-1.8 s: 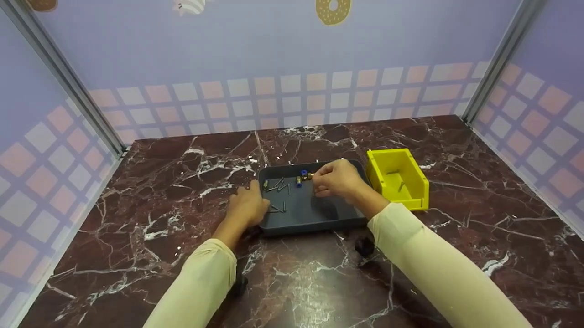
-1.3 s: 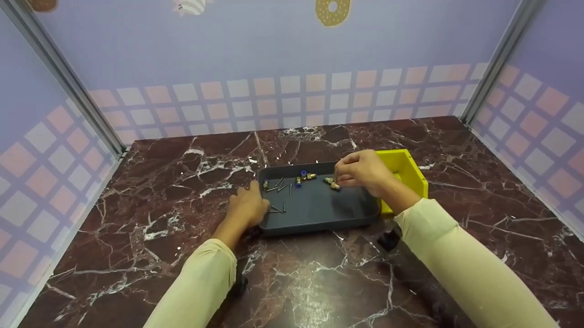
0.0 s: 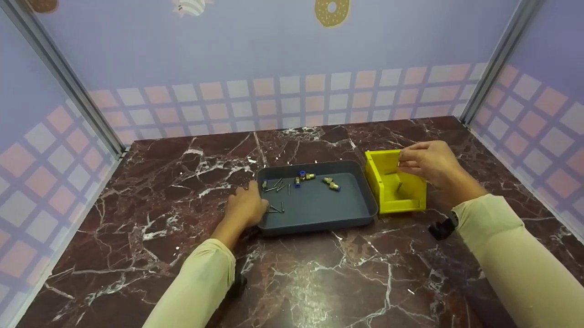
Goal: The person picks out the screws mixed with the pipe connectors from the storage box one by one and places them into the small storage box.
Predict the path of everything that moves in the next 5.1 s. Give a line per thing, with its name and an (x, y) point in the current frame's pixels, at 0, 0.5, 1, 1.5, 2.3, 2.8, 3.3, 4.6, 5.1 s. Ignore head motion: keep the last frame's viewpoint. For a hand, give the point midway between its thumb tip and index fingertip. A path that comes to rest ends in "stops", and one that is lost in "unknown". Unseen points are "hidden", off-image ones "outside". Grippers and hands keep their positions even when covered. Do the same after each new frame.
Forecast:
silver screw: (398, 169) (397, 170) (389, 171) (391, 197) stops
right hand: (394, 151) (395, 154) (394, 156) (394, 155) (357, 156) (331, 167) (304, 177) (278, 200) (281, 201)

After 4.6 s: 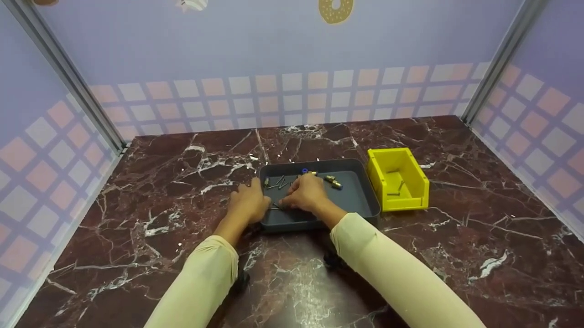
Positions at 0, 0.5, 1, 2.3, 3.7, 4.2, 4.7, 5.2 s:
silver screw: (281, 203) (284, 205) (283, 204) (348, 171) (408, 152) (410, 153) (411, 153) (391, 186)
right hand: (280, 197) (284, 198) (287, 201) (345, 166) (406, 149) (407, 150) stops

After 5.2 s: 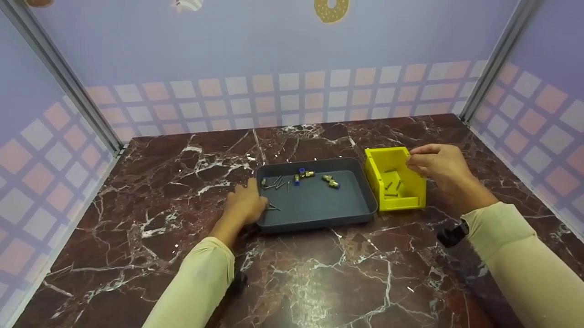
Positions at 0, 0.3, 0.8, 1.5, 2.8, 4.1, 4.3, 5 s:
silver screw: (273, 209) (273, 209) (273, 209) (273, 209) (273, 209) (273, 204) (274, 205) (293, 201)
right hand: (403, 153) (396, 155) (375, 157) (333, 167) (278, 192) (277, 200) (277, 200) (294, 200)

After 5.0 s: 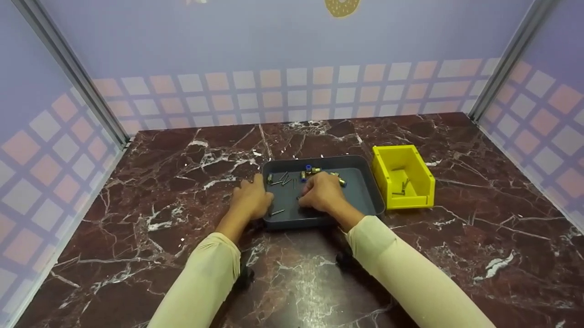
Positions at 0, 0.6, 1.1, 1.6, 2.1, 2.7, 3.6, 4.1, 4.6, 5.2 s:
silver screw: (299, 198) (333, 194) (357, 175) (387, 163) (398, 163) (401, 161) (410, 163) (394, 190) stops
right hand: (300, 197) (332, 192) (356, 171) (384, 158) (394, 156) (397, 155) (404, 157) (401, 157) (374, 156) (330, 199)

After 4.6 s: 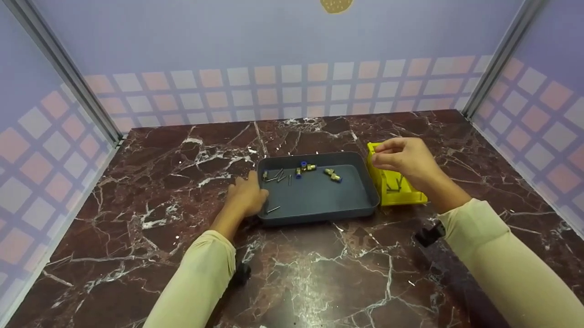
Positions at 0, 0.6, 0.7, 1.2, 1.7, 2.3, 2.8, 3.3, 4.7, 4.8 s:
silver screw: (273, 210) (273, 210) (273, 210) (273, 210) (273, 210) (272, 211) (272, 211) (278, 205) (304, 192) (311, 187)
right hand: (369, 153) (325, 196) (319, 202) (292, 205) (278, 198) (275, 201) (275, 205) (279, 204) (305, 192) (312, 187)

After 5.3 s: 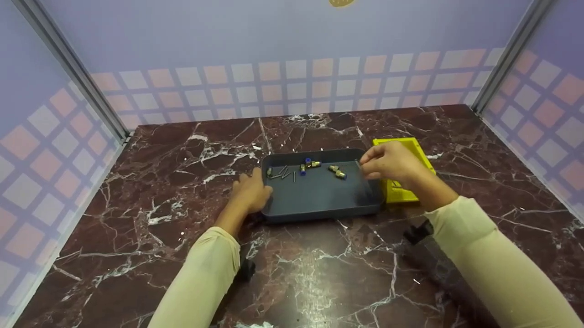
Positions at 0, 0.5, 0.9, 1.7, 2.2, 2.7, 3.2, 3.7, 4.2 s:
silver screw: (360, 168) (396, 159) (413, 157) (413, 157) (396, 164) stops
right hand: (357, 165) (394, 155) (408, 156) (409, 156) (408, 156) (395, 153) (349, 155) (312, 166) (295, 170)

